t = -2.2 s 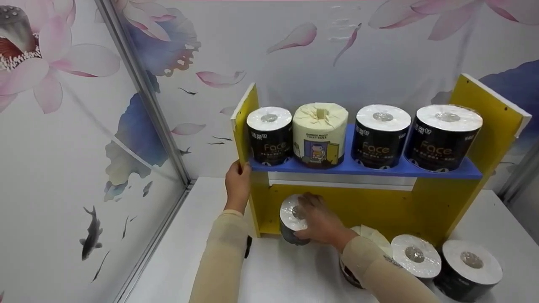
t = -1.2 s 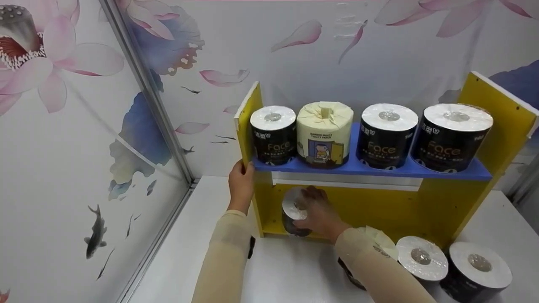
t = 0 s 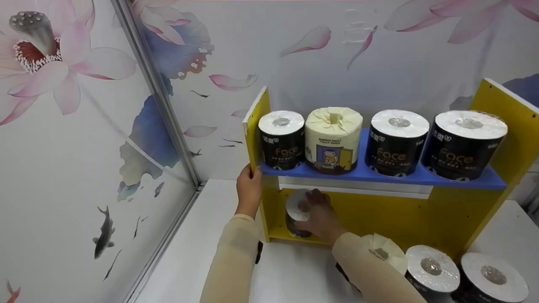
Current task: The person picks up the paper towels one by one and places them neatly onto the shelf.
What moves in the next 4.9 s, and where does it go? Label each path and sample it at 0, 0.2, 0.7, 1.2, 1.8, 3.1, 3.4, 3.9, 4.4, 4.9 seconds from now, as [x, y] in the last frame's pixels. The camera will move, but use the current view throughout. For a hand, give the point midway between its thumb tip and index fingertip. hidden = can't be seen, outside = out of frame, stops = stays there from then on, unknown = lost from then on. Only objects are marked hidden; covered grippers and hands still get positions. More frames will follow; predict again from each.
black-wrapped paper roll: [301, 214] [300, 214] [298, 214] [296, 214] [293, 215] stops
right hand: [304, 207] [303, 207] [299, 208] [298, 206] [294, 207] [291, 203] stops

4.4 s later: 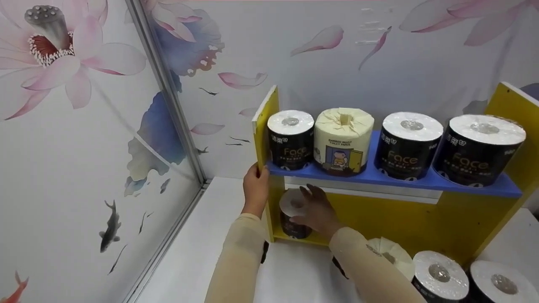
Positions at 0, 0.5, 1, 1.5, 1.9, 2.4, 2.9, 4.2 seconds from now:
right hand: [300, 202] [299, 202] [304, 202] [314, 207] [325, 213] [341, 220] [356, 227] [374, 251]

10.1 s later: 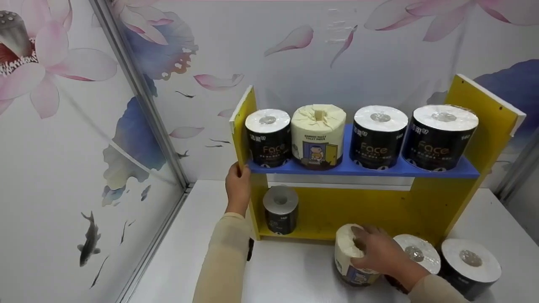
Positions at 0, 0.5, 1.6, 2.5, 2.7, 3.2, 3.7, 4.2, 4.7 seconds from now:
cream-wrapped paper roll with cartoon print: [359, 255] [356, 253] [349, 236] [340, 223] [339, 221] [335, 218] [330, 213] [327, 211] [324, 210]
right hand: [354, 244] [352, 241] [347, 223] [337, 211] [336, 209] [333, 207] [328, 202] [324, 201] [322, 200]

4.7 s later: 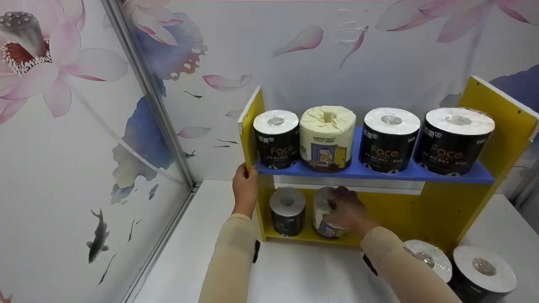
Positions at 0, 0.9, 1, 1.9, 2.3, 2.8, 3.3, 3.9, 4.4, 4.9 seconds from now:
right hand: [329, 203] [322, 207] [323, 207] [321, 206] [320, 207] [324, 204] [331, 206] [341, 216] [350, 223] [361, 231]

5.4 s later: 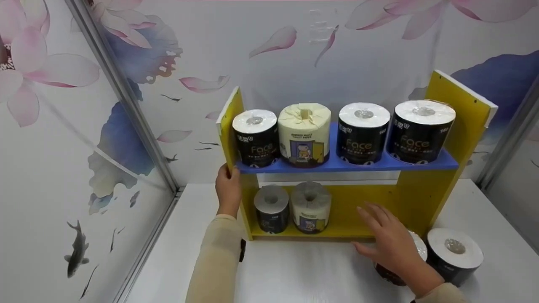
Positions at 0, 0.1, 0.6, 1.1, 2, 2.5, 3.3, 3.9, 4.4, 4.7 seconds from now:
right hand: [358, 226] [360, 226] [376, 228] [387, 232] [394, 242] stops

